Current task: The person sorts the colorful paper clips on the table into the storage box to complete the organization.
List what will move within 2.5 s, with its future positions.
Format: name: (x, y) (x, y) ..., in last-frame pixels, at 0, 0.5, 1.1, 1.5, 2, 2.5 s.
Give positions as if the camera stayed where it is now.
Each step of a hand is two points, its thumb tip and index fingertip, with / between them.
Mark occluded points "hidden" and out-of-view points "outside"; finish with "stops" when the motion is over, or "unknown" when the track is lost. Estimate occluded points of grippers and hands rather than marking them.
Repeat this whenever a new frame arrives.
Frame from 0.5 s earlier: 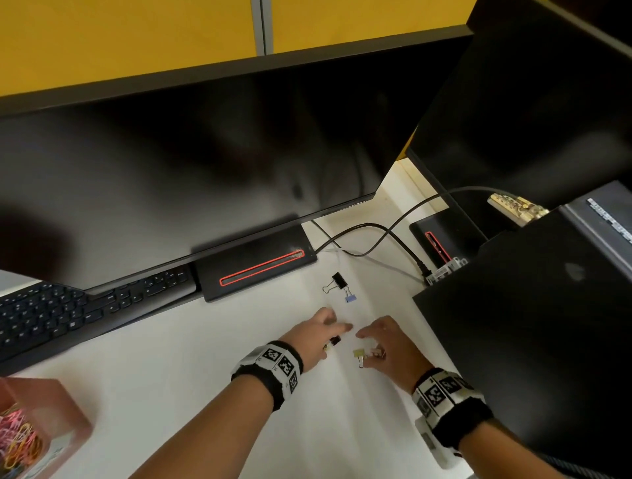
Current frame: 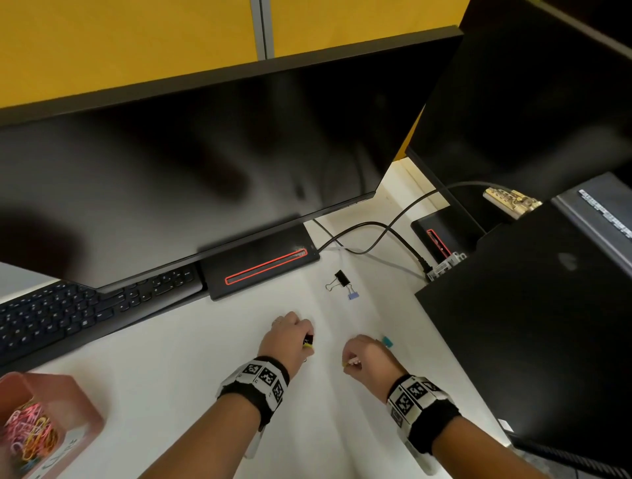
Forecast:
small black binder clip bunch: (308, 340) (304, 341) (306, 322) (333, 293) hidden hidden
yellow binder clip: (350, 364) (397, 352) (374, 337) (363, 295) hidden hidden
large black binder clip: (342, 278) (342, 278) (342, 278) (342, 278) (318, 293) (228, 367)
lavender-blue binder clip: (353, 294) (353, 294) (353, 294) (353, 294) (354, 297) (307, 353)
left hand: (310, 344)/(310, 335) (307, 348)/(309, 337) (311, 331)/(314, 324) (333, 299)/(349, 259) (319, 306)/(326, 292) (243, 375)/(242, 367)
right hand: (346, 363)/(342, 358) (386, 358)/(380, 331) (362, 345)/(365, 338) (350, 300)/(353, 279) (350, 301)/(349, 292) (299, 361)/(299, 352)

